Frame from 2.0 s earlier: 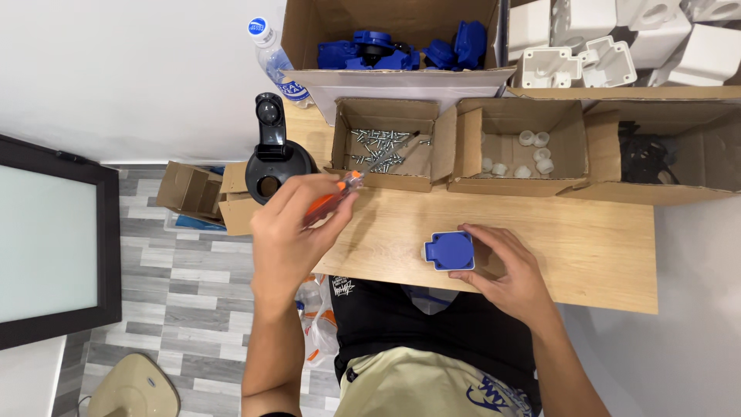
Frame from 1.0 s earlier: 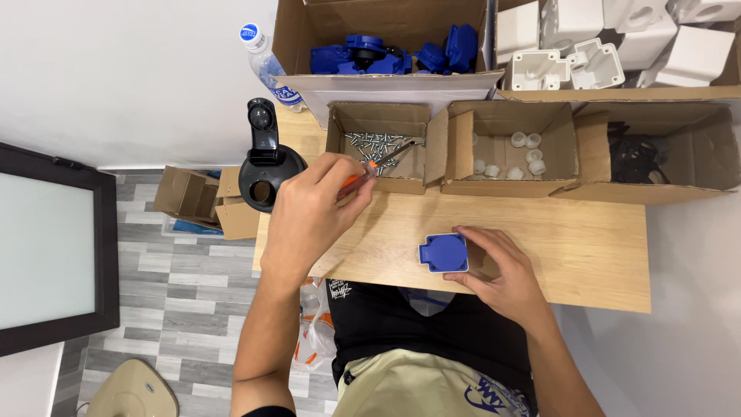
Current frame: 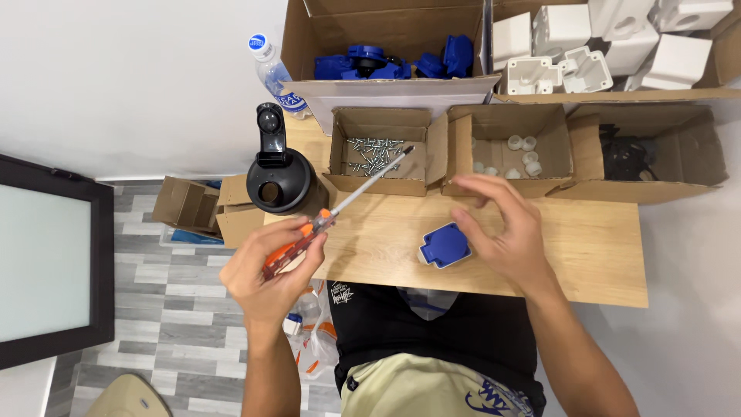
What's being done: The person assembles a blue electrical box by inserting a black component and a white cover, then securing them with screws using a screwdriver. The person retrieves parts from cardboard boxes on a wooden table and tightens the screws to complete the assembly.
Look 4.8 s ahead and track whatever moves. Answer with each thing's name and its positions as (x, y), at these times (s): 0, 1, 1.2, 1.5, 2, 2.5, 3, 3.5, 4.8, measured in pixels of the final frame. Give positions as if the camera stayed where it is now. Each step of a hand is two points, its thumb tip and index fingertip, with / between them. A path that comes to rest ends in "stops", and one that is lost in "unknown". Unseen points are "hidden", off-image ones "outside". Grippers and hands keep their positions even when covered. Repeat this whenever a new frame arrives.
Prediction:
orange-handled screwdriver: (329, 217) (320, 221) (319, 221) (321, 222) (327, 224) (348, 242) (320, 274) (377, 269) (429, 260)
small silver screw: (412, 149) (413, 144) (411, 143) hidden hidden hidden (424, 246) (444, 252) (447, 249)
left hand: (324, 231)/(306, 237) (316, 232)/(296, 242) (313, 232)/(295, 243) (316, 233)/(297, 243) (315, 234)/(296, 243) (336, 254)/(310, 256) (296, 302)/(235, 282) (365, 306)/(301, 267) (435, 293)/(430, 262)
right hand: (451, 211)/(457, 181) (415, 150)/(407, 141) (417, 145)/(406, 141) (416, 145)/(406, 144) (428, 152)/(418, 159) (471, 174)/(451, 188) (455, 259)/(470, 210) (435, 268)/(439, 225) (439, 267)/(434, 238)

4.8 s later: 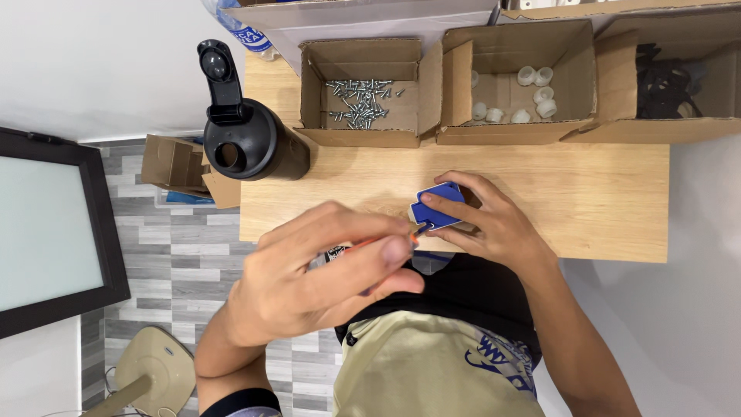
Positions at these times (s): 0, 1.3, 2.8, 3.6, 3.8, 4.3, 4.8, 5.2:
orange-handled screwdriver: (408, 240) (416, 244) (426, 212) (445, 256) (419, 240) (413, 253) hidden hidden
blue and white electrical box: (439, 206) (443, 202) (449, 197) (443, 196) (444, 200) (454, 195) (438, 218) (455, 196)
left hand: (417, 278)/(406, 246) (426, 265)/(452, 271) (460, 232)/(446, 228) (493, 291)/(416, 298) (459, 254)/(437, 224) (417, 268)/(447, 290) (496, 274)/(422, 207) (435, 250)/(442, 287)
right hand: (432, 229)/(426, 198) (441, 218)/(428, 198) (445, 231)/(440, 209) (440, 204)/(441, 185) (453, 208)/(447, 182) (448, 206)/(443, 186) (446, 226)/(437, 184) (460, 218)/(447, 183)

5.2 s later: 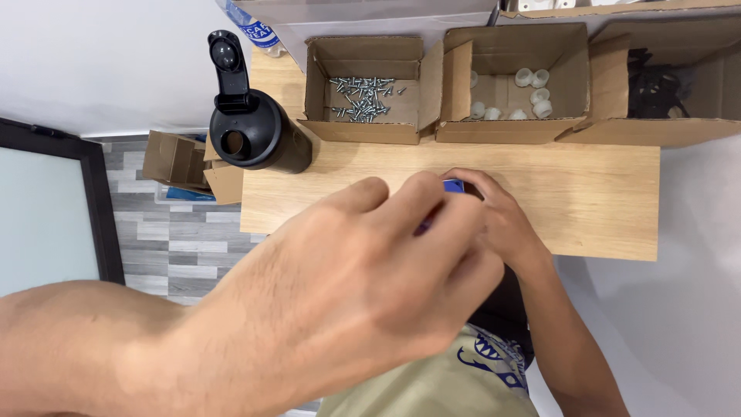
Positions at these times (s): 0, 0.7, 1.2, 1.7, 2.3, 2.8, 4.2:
orange-handled screwdriver: hidden hidden (428, 220) hidden hidden hidden (383, 282)
blue and white electrical box: (452, 189) (439, 197) (453, 186) (452, 204) (455, 193) (432, 196) (443, 202)
left hand: (429, 221)/(435, 257) (432, 188)/(441, 151) (422, 229)/(447, 246) (429, 231)/(461, 240) (416, 214)/(441, 230) (415, 239)/(469, 231) (235, 334)/(249, 336)
right hand: (457, 210)/(444, 176) (445, 215)/(435, 180) (457, 212)/(447, 177) (438, 200)/(444, 182) (455, 207)/(444, 173) (443, 198)/(447, 187) (436, 224)/(430, 195)

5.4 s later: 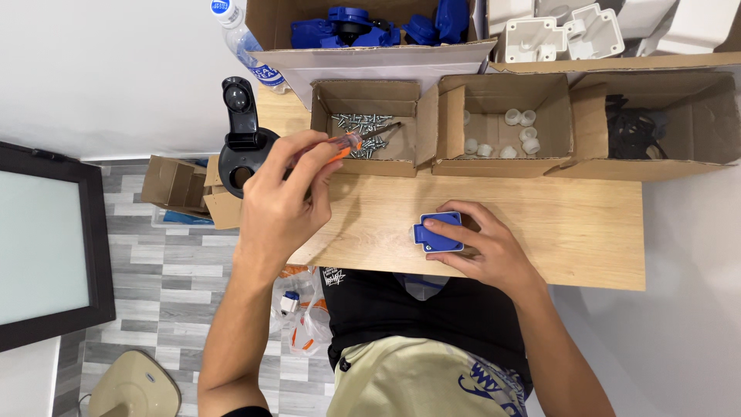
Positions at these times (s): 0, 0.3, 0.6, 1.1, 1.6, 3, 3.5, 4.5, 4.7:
orange-handled screwdriver: (351, 141) (324, 162) (319, 227) (388, 247) (390, 249) (397, 268) (354, 274) (416, 282) (448, 270)
small silver screw: hidden (416, 118) (454, 177) (521, 237) (525, 242) hidden (492, 252) (483, 249) (497, 244)
left hand: (332, 154)/(337, 150) (297, 186)/(289, 179) (274, 252)/(254, 247) (343, 255)/(331, 246) (346, 257)/(337, 247) (356, 279)/(348, 276) (313, 289)/(297, 283) (329, 320)/(359, 295) (429, 309)/(451, 291)
right hand: (430, 252)/(428, 223) (430, 253)/(429, 217) (456, 241)/(475, 197) (504, 245)/(530, 219) (523, 246)/(528, 238) (513, 270)/(516, 259) (481, 306)/(511, 225) (438, 258)/(445, 215) (441, 257)/(447, 217)

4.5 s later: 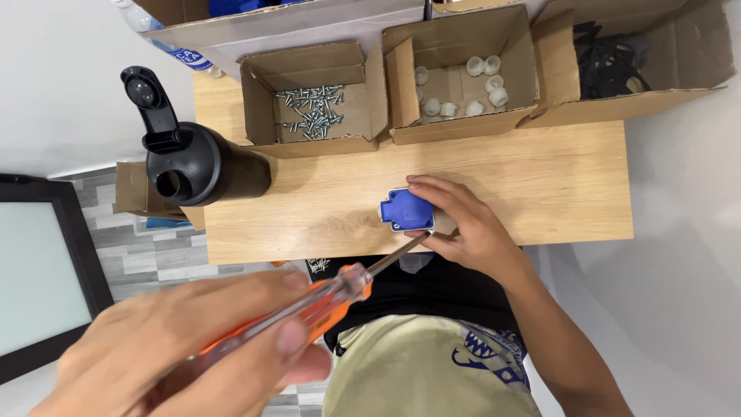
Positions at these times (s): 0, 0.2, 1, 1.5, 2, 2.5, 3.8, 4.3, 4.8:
orange-handled screwdriver: (355, 281) (379, 268) (429, 274) (510, 336) (491, 297) (468, 269) (427, 288) (455, 284) (410, 245)
small silver screw: (430, 232) (436, 228) (445, 225) (442, 224) hidden hidden hidden (432, 235) (429, 234)
left hand: (247, 347)/(286, 308) (358, 320)/(385, 293) (470, 324)/(500, 313) (525, 318)/(585, 294) (507, 247)/(561, 235) (562, 325)/(474, 209) (457, 285)/(452, 242) (427, 270)/(459, 236) (403, 249)/(433, 222)
right hand: (408, 235)/(409, 188) (412, 232)/(410, 189) (412, 237)/(410, 194) (416, 234)/(407, 191) (428, 226)/(402, 195) (419, 234)/(405, 192) (423, 236)/(406, 193) (420, 227)/(408, 191) (432, 217)/(408, 193)

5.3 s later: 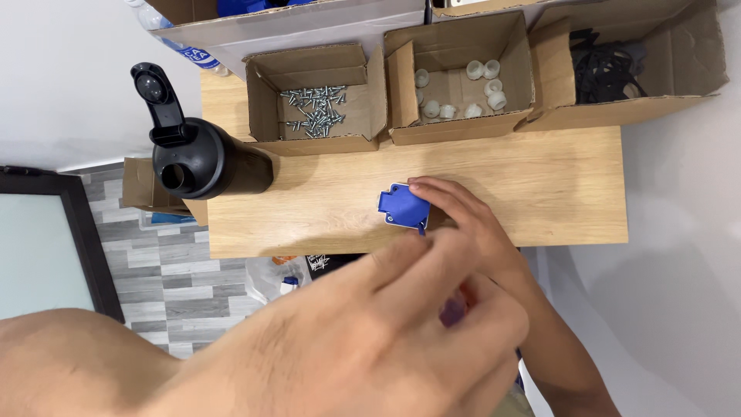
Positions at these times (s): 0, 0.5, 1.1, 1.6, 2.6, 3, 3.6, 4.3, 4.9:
orange-handled screwdriver: (456, 303) (414, 241) (417, 278) (417, 275) (418, 270) (415, 267) (410, 264) hidden hidden
left hand: (462, 291)/(428, 232) (487, 284)/(400, 220) (442, 288)/(439, 293) (384, 243)/(453, 220) (431, 329)/(437, 320) (382, 259)/(422, 238) (426, 308)/(415, 365) (406, 276)/(413, 268) (374, 206)/(414, 192)
right hand: (428, 228)/(409, 189) (420, 222)/(416, 188) (421, 230)/(416, 189) (418, 207)/(417, 201) (418, 234)/(411, 184) (421, 205)/(415, 180) (406, 229)/(404, 203) (407, 208)/(417, 181) (424, 232)/(410, 183)

